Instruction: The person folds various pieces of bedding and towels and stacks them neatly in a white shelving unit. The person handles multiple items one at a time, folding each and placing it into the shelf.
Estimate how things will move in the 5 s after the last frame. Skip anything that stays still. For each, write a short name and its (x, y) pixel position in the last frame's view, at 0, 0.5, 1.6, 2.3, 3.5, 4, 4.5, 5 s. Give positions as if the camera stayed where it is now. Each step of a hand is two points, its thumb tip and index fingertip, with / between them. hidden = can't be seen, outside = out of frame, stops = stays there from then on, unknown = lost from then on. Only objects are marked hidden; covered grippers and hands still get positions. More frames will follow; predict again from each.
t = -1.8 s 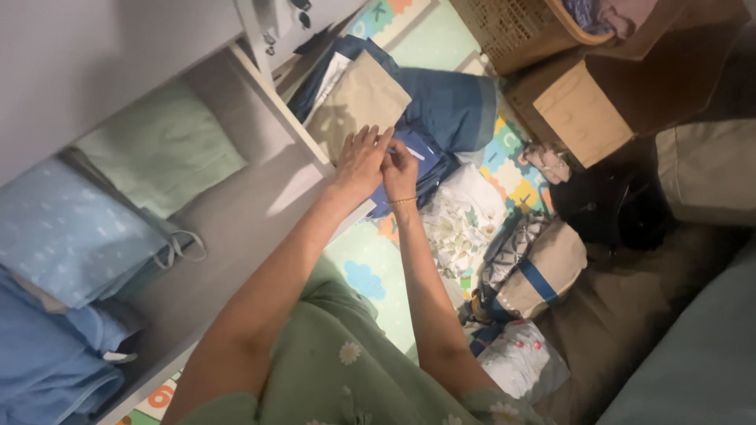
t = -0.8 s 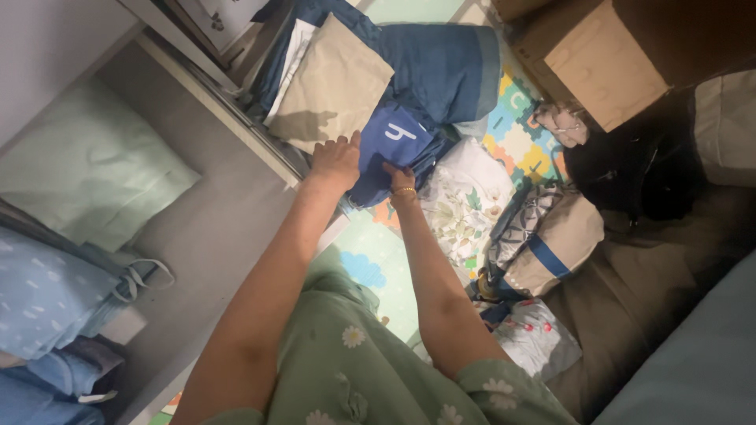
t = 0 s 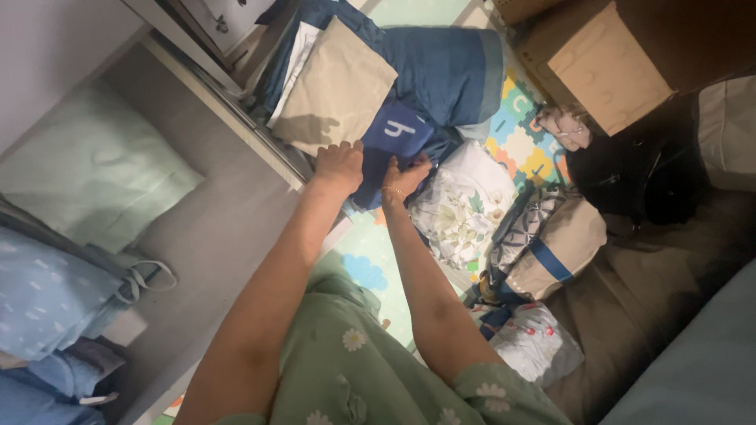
navy folded cloth with white letter: (389, 148) (385, 148) (95, 209) (73, 176) (56, 181) (105, 185) stops
left hand: (352, 167)/(354, 149) (356, 165)/(356, 146) (118, 184)/(126, 171) (47, 152)/(15, 143) (118, 165)/(72, 144) (305, 136)/(299, 100) (382, 171)/(384, 146) (373, 174)/(381, 152)
right hand: (393, 158)/(417, 156) (393, 155)/(400, 149) (160, 180)/(153, 135) (115, 161)/(78, 106) (136, 175)/(114, 122) (309, 134)/(312, 98) (395, 160)/(406, 150) (392, 169)/(402, 173)

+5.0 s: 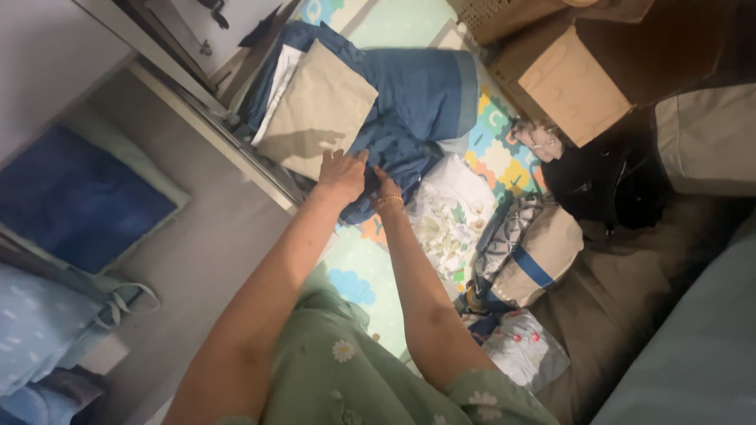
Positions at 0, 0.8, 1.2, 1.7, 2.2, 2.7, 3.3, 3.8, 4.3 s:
dark blue star-patterned cloth: (390, 163) (393, 154) (389, 152) (410, 161) (419, 151) (233, 174) (146, 212) (83, 219) (123, 259)
left hand: (357, 173)/(364, 152) (354, 169)/(361, 145) (353, 168)/(359, 142) (383, 159)/(363, 126) (403, 179)/(393, 149) (144, 152)/(214, 121) (121, 199)/(166, 181) (100, 230)/(120, 199) (65, 321)/(68, 285)
right hand: (376, 170)/(386, 175) (391, 165)/(408, 183) (391, 158)/(403, 155) (429, 174)/(422, 164) (457, 155)/(441, 141) (302, 137)/(299, 124) (185, 170)/(164, 132) (192, 192)/(190, 144) (217, 199)/(220, 198)

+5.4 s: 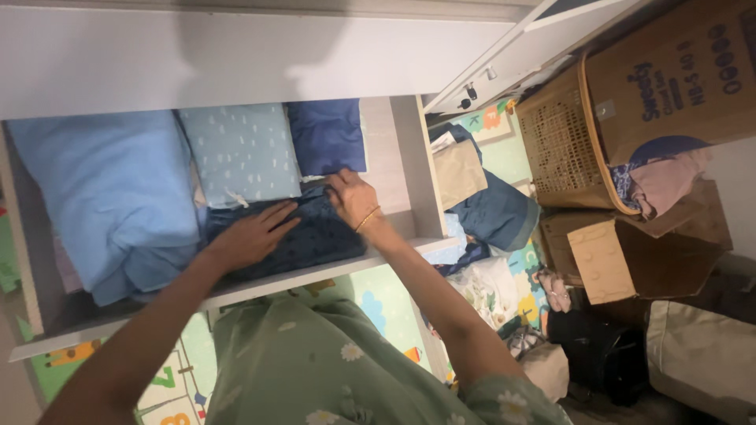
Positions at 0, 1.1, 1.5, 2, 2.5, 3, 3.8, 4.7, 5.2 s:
dark blue star-patterned cloth: (295, 236) (280, 243) stops
light blue dashed folded pillowcases: (450, 240) (450, 240) (450, 240) (450, 240) (450, 240) (456, 233) (544, 263) (344, 142) (332, 141)
left hand: (278, 244)/(296, 218) (395, 234)/(403, 205) (480, 251)/(501, 226) (450, 264)/(463, 242) (426, 264)/(436, 242) (423, 264)/(430, 244) (492, 281)/(476, 244) (322, 157)/(304, 135) (309, 147)/(277, 125)
right hand: (329, 197)/(327, 183) (396, 225)/(396, 190) (485, 237)/(502, 212) (450, 257)/(459, 250) (437, 256)/(430, 255) (442, 244)/(441, 252) (549, 283)/(533, 266) (367, 162)/(372, 136) (354, 147)/(361, 120)

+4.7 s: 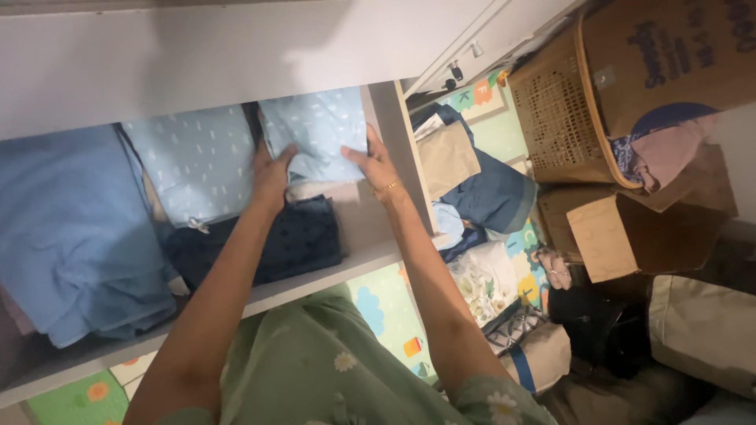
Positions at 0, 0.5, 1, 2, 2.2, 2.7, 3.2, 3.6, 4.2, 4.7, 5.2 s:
light blue dashed folded pillowcases: (314, 136) (303, 135) (317, 152) (211, 168) (195, 168) (197, 163) (200, 166) (193, 156) (193, 174) stops
left hand: (296, 151)/(276, 129) (282, 141)/(246, 121) (293, 163)/(278, 146) (191, 194)/(196, 185) (184, 190)/(190, 182) (178, 184)/(176, 175) (204, 185)/(147, 161) (202, 183)/(147, 153) (287, 198)/(277, 156) (434, 211)/(450, 178) (471, 254)/(487, 228)
right hand: (344, 154)/(347, 126) (330, 138)/(335, 109) (337, 140)/(333, 138) (233, 146)/(251, 136) (222, 159)/(226, 136) (170, 173)/(161, 131) (184, 184)/(176, 125) (235, 184)/(196, 143) (292, 195)/(284, 157) (434, 202)/(444, 174) (453, 243)/(460, 233)

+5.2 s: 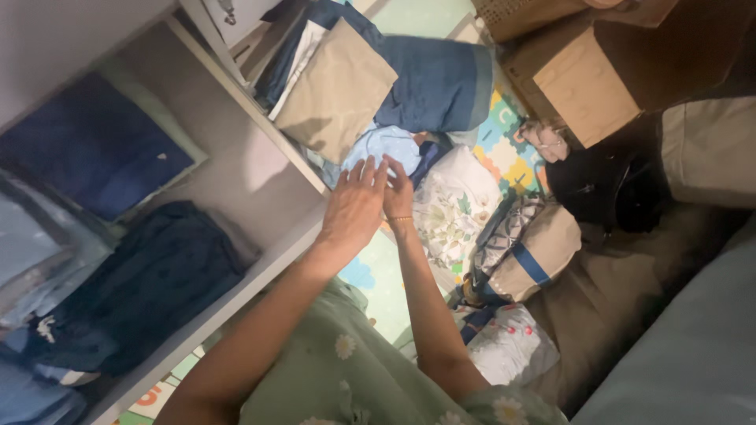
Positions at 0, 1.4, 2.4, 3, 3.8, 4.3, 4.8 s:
light blue dashed bundled sheet: (384, 150) (396, 155) (229, 224) (176, 172) (153, 143) (123, 152) (81, 159)
left hand: (374, 197)/(381, 159) (382, 187)/(378, 165) (178, 244)/(206, 218) (136, 211)/(137, 165) (30, 132)/(60, 116) (62, 159)/(32, 148) (119, 168)/(52, 134)
right hand: (377, 175)/(383, 159) (419, 167)/(405, 161) (255, 215)/(257, 172) (165, 140)/(188, 131) (119, 65)/(128, 55) (82, 133)/(94, 71) (92, 151)/(55, 100)

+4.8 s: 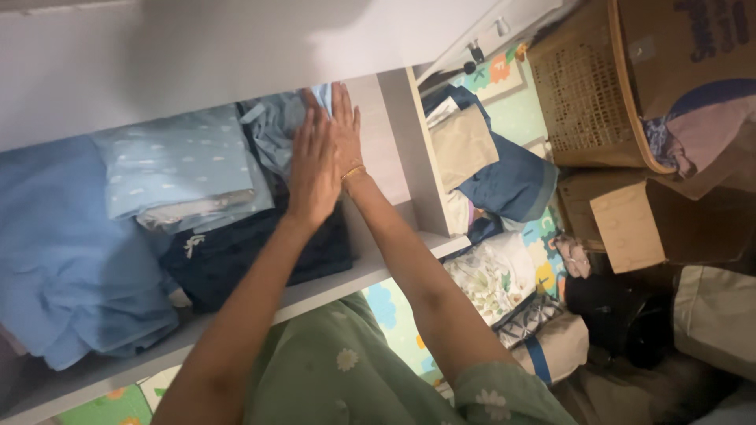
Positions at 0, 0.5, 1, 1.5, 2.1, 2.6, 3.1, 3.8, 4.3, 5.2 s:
light blue dashed bundled sheet: (287, 130) (301, 130) (290, 131) (312, 144) stops
cream and purple folded cloth: (459, 213) (459, 213) (459, 213) (459, 213) (459, 213) (459, 213) (459, 213) (459, 213) (487, 217) (559, 278)
left hand: (338, 147)/(319, 109) (316, 127)/(293, 92) (319, 101)/(288, 71) (356, 121)/(327, 86) (538, 252)/(548, 222) (489, 273)/(488, 246) (452, 280)/(452, 253) (452, 273)/(450, 247) (451, 273)/(453, 247) (448, 261)/(432, 254)
right hand: (305, 128)/(311, 87) (317, 123)/(329, 85) (313, 132)/(327, 94) (341, 168)/(361, 123) (504, 230)/(517, 210) (471, 251)/(470, 238) (440, 241)/(434, 245) (448, 245)/(444, 246) (452, 230)/(445, 229) (518, 285)/(505, 274)

